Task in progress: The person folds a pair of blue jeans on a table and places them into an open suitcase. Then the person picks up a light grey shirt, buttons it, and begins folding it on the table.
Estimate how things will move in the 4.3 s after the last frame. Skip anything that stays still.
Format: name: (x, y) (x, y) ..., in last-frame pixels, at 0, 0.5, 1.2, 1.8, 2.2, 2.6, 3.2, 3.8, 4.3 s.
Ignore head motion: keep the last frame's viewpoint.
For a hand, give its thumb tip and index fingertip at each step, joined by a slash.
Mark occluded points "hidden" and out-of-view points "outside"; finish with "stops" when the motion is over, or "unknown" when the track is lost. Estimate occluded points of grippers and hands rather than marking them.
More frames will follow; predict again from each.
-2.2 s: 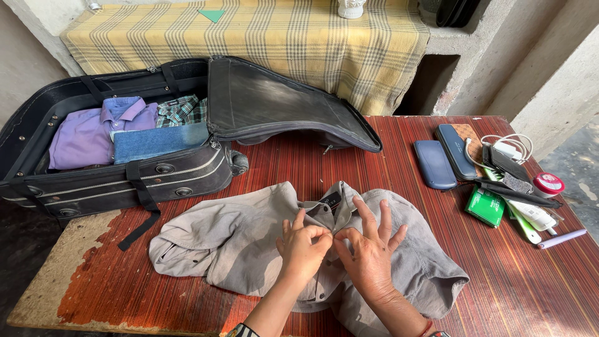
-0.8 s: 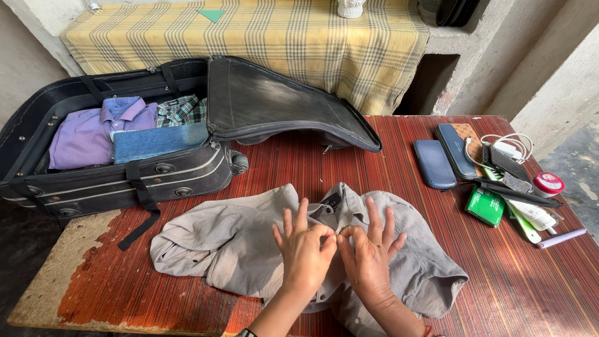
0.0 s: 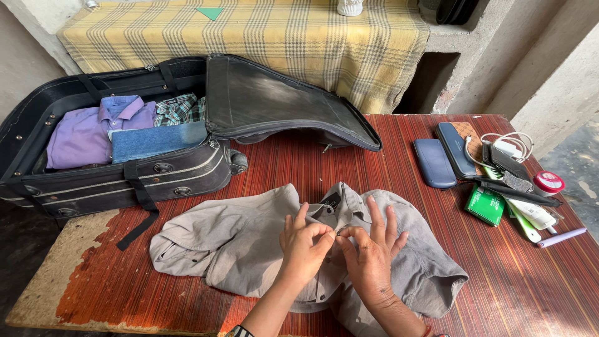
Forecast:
left hand: (333, 235)/(331, 233) (332, 236)/(328, 233) (327, 251)/(322, 252) (312, 212)/(306, 195) (312, 212)/(314, 212) (335, 211)/(340, 208) (307, 199)/(308, 196) (306, 210)/(302, 206) (293, 182)/(290, 174)
right hand: (339, 242)/(346, 239) (339, 236)/(341, 236) (360, 238)/(354, 234) (359, 214)/(358, 221) (360, 209)/(358, 218) (344, 219)/(339, 225) (387, 226)/(384, 225) (356, 215)/(361, 199) (358, 207)/(368, 184)

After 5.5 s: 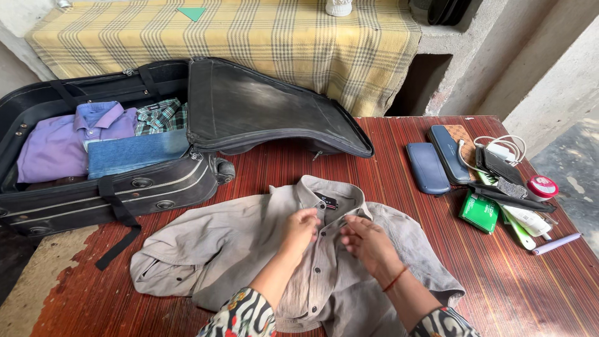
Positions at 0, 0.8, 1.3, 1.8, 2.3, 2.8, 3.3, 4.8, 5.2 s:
light grey button-up shirt: (314, 262) (314, 261) (314, 260) (317, 267) (317, 269) (317, 271) (319, 273) (320, 278) (321, 278)
left hand: (314, 217)/(316, 210) (320, 205)/(318, 208) (325, 206)/(322, 211) (330, 220)/(328, 224) (329, 224)/(328, 230) (331, 228)/(328, 230) (336, 229)/(328, 231) (331, 231)/(326, 231) (331, 234)/(326, 232)
right hand: (352, 219)/(348, 221) (348, 218)/(348, 221) (349, 219)/(347, 221) (335, 225)/(332, 228) (335, 230)/(331, 230) (337, 229)/(333, 231) (336, 239)/(340, 231) (334, 238)/(339, 235) (337, 238)/(341, 236)

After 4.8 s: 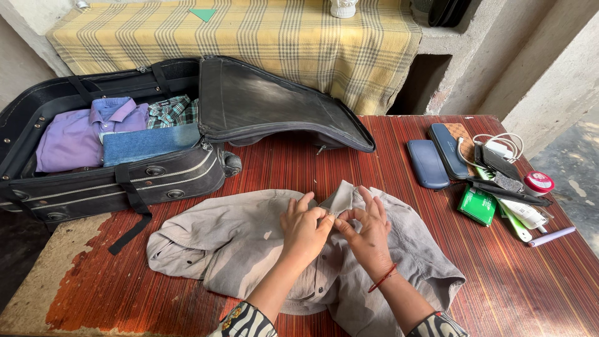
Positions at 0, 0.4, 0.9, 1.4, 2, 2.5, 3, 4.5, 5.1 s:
light grey button-up shirt: (322, 262) (322, 262) (322, 262) (322, 263) (322, 262) (321, 260) (319, 255) (321, 241) (316, 247)
left hand: (333, 218)/(328, 218) (332, 221)/(328, 219) (332, 220)/(327, 218) (333, 220)/(327, 216) (334, 223)/(327, 217) (334, 222)/(335, 209) (340, 212)/(337, 213) (341, 174)/(340, 168) (210, 206)/(208, 205)
right hand: (336, 225)/(341, 222) (338, 224)/(342, 223) (340, 218)/(340, 223) (340, 220)/(341, 224) (340, 222)/(342, 223) (348, 218)/(346, 222) (339, 231)/(346, 219) (347, 221)/(355, 219) (362, 229)/(363, 221)

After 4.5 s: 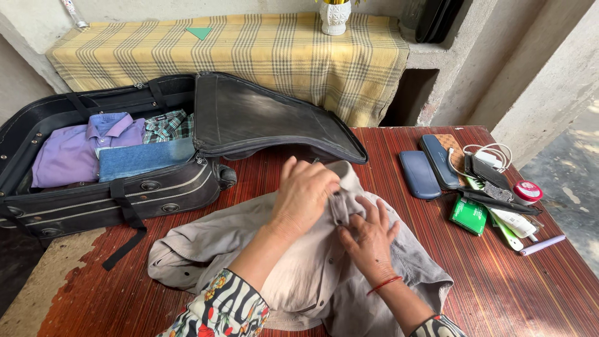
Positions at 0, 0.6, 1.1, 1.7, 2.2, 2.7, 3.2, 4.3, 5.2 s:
light grey button-up shirt: (316, 253) (312, 259) (338, 257) (368, 184) (346, 240) (335, 258) (335, 254) (325, 265) (338, 247)
left hand: (334, 187)/(334, 181) (207, 219)/(205, 217) (342, 235)/(331, 187) (268, 132)/(259, 117) (238, 282)/(251, 276) (292, 257)/(288, 231) (304, 249)/(292, 222) (255, 214)/(237, 193) (259, 193)/(251, 176)
right hand: (342, 233)/(350, 231) (357, 241)/(359, 233) (380, 211)/(372, 209) outside/(598, 67) (514, 244)/(505, 241) (429, 229)/(431, 224) (399, 205)/(399, 193) (428, 166)/(424, 172) (413, 193)/(432, 199)

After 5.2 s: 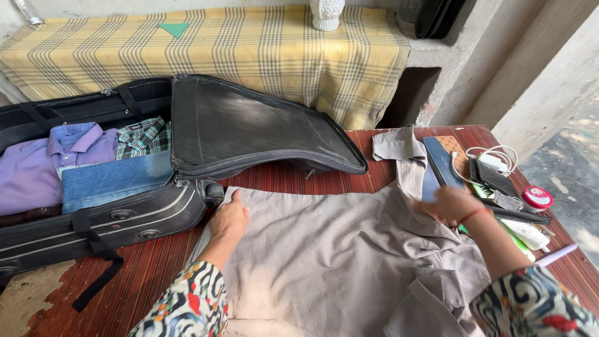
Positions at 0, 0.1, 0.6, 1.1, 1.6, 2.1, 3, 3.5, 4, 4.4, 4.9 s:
light grey button-up shirt: (337, 267) (338, 264) (348, 253) (338, 241) (335, 242) (327, 250) (324, 289) (334, 301) (343, 303) (357, 297) (364, 296)
left hand: (247, 210)/(236, 190) (254, 207)/(241, 185) (247, 189)/(241, 193) (262, 209)/(247, 190) (251, 308)/(253, 274) outside/(220, 320) outside outside/(318, 336) outside/(319, 331) outside/(321, 336) outside/(379, 299)
right hand: (416, 205)/(436, 209) (415, 222)/(434, 223) (455, 179)/(459, 179) (421, 198)/(426, 178) (423, 255)/(424, 239) (503, 328)/(500, 316) outside outside (542, 331)/(536, 323) (523, 312)/(523, 306) (405, 334)/(404, 290)

